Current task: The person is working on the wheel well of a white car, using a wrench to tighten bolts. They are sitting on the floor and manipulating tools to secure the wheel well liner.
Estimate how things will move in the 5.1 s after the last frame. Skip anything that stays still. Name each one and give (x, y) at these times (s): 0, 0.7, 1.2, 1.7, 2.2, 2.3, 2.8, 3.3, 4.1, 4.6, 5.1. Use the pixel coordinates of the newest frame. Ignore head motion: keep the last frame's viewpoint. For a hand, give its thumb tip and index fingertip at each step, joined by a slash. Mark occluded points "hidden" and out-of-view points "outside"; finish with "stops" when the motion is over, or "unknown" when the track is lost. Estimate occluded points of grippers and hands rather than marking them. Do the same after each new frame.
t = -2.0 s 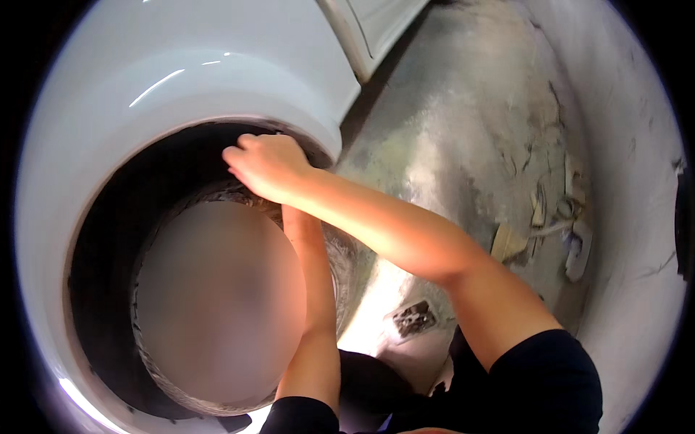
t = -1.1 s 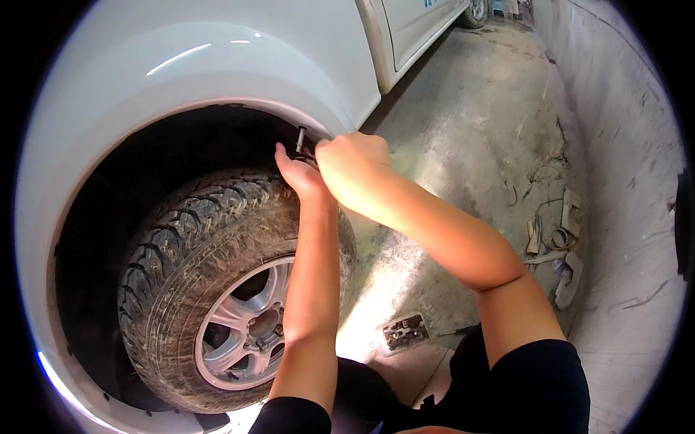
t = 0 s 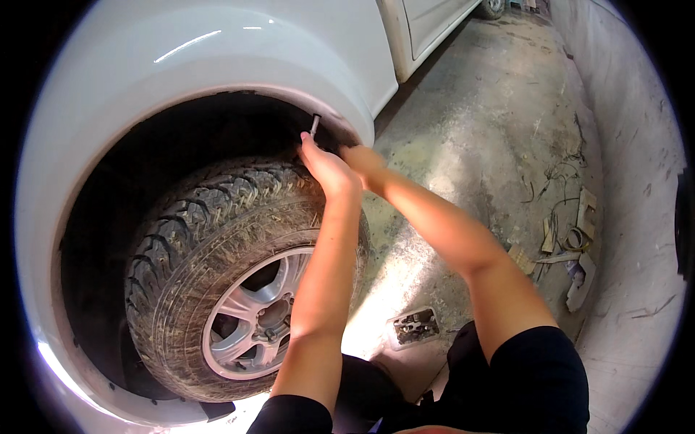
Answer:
ratchet wrench with socket: (318, 141) (308, 136) (321, 148) (325, 148) (322, 153) (320, 154) (372, 158) (418, 165) (419, 172) (424, 165) (437, 164)
left hand: (301, 136)/(312, 128) (274, 131)/(309, 117) (280, 129)/(308, 129) (285, 137)/(301, 130) (287, 129)/(307, 124) (284, 130)/(302, 124) (345, 126)/(358, 123) (413, 325)/(411, 322) (405, 340)/(405, 340) (405, 338)/(403, 338) (423, 219)/(422, 219)
right hand: (344, 165)/(347, 161) (310, 147)/(324, 140) (341, 153)/(355, 147) (362, 157)/(359, 158) (344, 165)/(346, 169) (342, 165)/(342, 166) (350, 160)/(346, 155) (397, 147)/(398, 149) (400, 148)/(398, 144) (405, 153)/(404, 155) (422, 145)/(420, 147)

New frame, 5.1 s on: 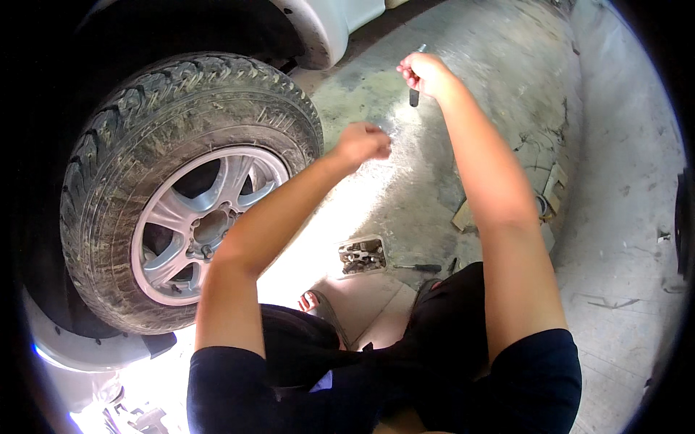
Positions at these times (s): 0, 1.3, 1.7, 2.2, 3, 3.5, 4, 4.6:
ratchet wrench with socket: (415, 87) (410, 174) (407, 175) (407, 173) (402, 174) stops
left hand: (388, 138)/(387, 139) (316, 54)/(314, 55) (320, 53)/(317, 53) (314, 51)/(313, 52) (317, 49)/(317, 50) (320, 53)/(318, 52) (317, 51)/(311, 55) (324, 53)/(307, 56)
right hand: (402, 65)/(400, 66) (398, 194)/(391, 190) (397, 193)/(392, 184) (400, 191)/(392, 185) stops

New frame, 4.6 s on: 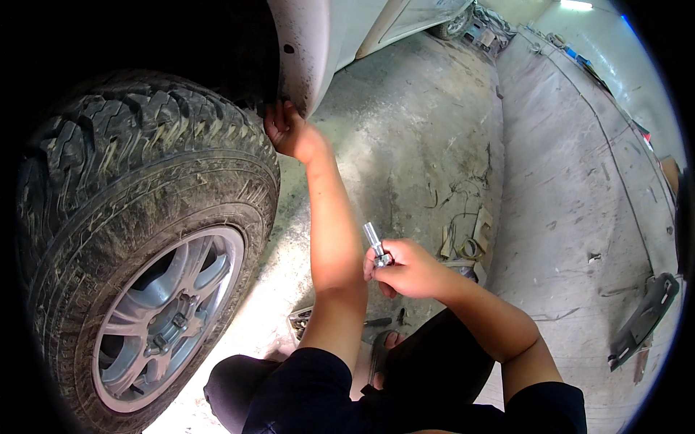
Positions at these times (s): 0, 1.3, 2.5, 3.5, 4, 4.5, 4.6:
ratchet wrench with socket: (381, 256) (387, 248) (285, 119) (290, 126) (289, 122) (272, 110) (269, 109)
left hand: (290, 105)/(269, 105) (283, 106)/(266, 107) (288, 148)/(305, 117) (289, 152)/(311, 124) (290, 147)/(311, 120) (281, 145)/(275, 125) (280, 144)/(276, 124)
right hand: (378, 273)/(372, 270) (381, 265)/(378, 263) (302, 129)/(305, 128) (306, 140)/(311, 137) (305, 136)/(309, 133) (282, 97)/(294, 88) (271, 88)/(284, 79)

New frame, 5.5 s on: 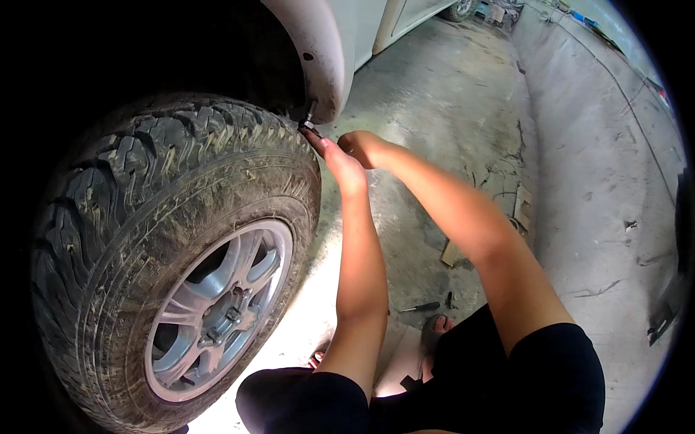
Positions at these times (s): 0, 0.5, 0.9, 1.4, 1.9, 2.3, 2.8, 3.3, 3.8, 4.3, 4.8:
ratchet wrench with socket: (317, 133) (326, 127) (330, 126) (333, 135) (331, 139) (322, 130) (306, 114) (327, 133) (335, 137) (309, 114) (310, 127)
right hand: (347, 157)/(346, 151) (358, 134)/(367, 129) (348, 136)/(361, 129) (360, 149)/(369, 148) (363, 155)/(368, 155) (357, 132)/(364, 134) (329, 113)/(345, 104) (350, 147)/(361, 141) (361, 156)/(361, 159) (336, 103)/(348, 98) (311, 145)/(313, 152)

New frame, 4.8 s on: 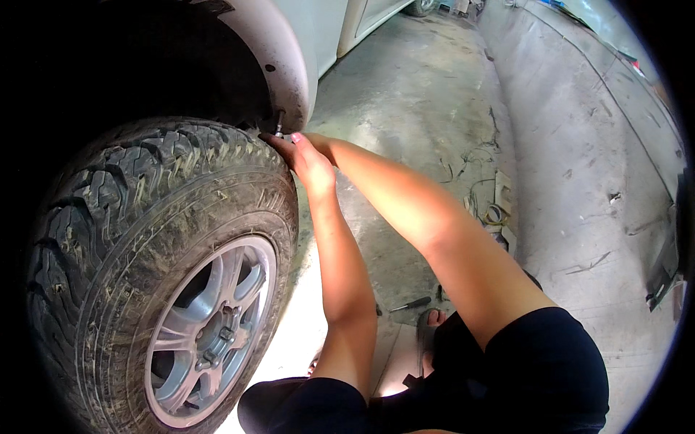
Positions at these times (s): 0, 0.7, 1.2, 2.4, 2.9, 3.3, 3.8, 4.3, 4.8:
ratchet wrench with socket: (283, 136) (282, 121) (274, 123) hidden (309, 137) (285, 123) (291, 120) (287, 120) (284, 120)
left hand: (293, 134)/(270, 132) (307, 134)/(268, 131) (299, 122)/(274, 125) (331, 116)/(321, 111) (278, 139)/(275, 122) (298, 128)/(278, 124) (313, 126)/(281, 123) (297, 127)/(269, 123) (304, 126)/(272, 121)
right hand: (288, 154)/(290, 160) (276, 144)/(267, 134) (289, 124)/(286, 134) (260, 95)/(255, 84) (332, 143)/(342, 138) (313, 161)/(307, 160) (310, 136)/(280, 125) (288, 135)/(267, 124) (311, 119)/(280, 113)

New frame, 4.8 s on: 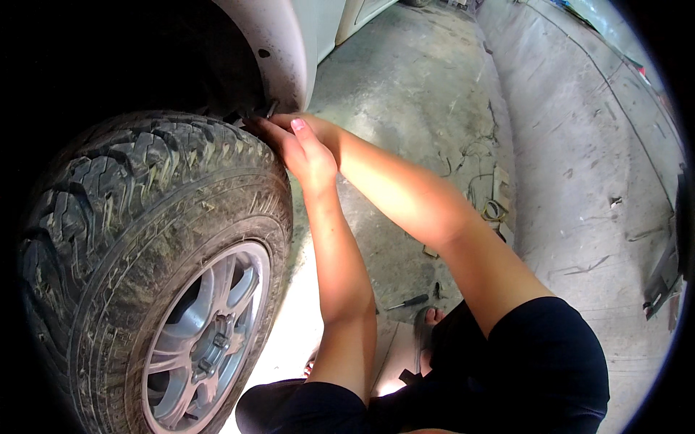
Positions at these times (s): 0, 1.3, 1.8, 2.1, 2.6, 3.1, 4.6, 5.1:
ratchet wrench with socket: (270, 112) (249, 111) (257, 122) (290, 106) (283, 135) (293, 135) (293, 137) (292, 112)
left hand: (293, 119)/(258, 114) (315, 111)/(300, 107) (274, 117)/(276, 100) (285, 123)/(277, 108) (297, 134)/(262, 122) (301, 133)/(265, 124) (265, 129)/(250, 117) (308, 113)/(283, 110)
right hand: (300, 110)/(266, 104) (192, 60)/(202, 86) (217, 96)/(216, 93) (302, 102)/(310, 94) (325, 152)/(334, 150) (318, 150)/(330, 143) (315, 146)/(325, 144) (309, 146)/(313, 148)

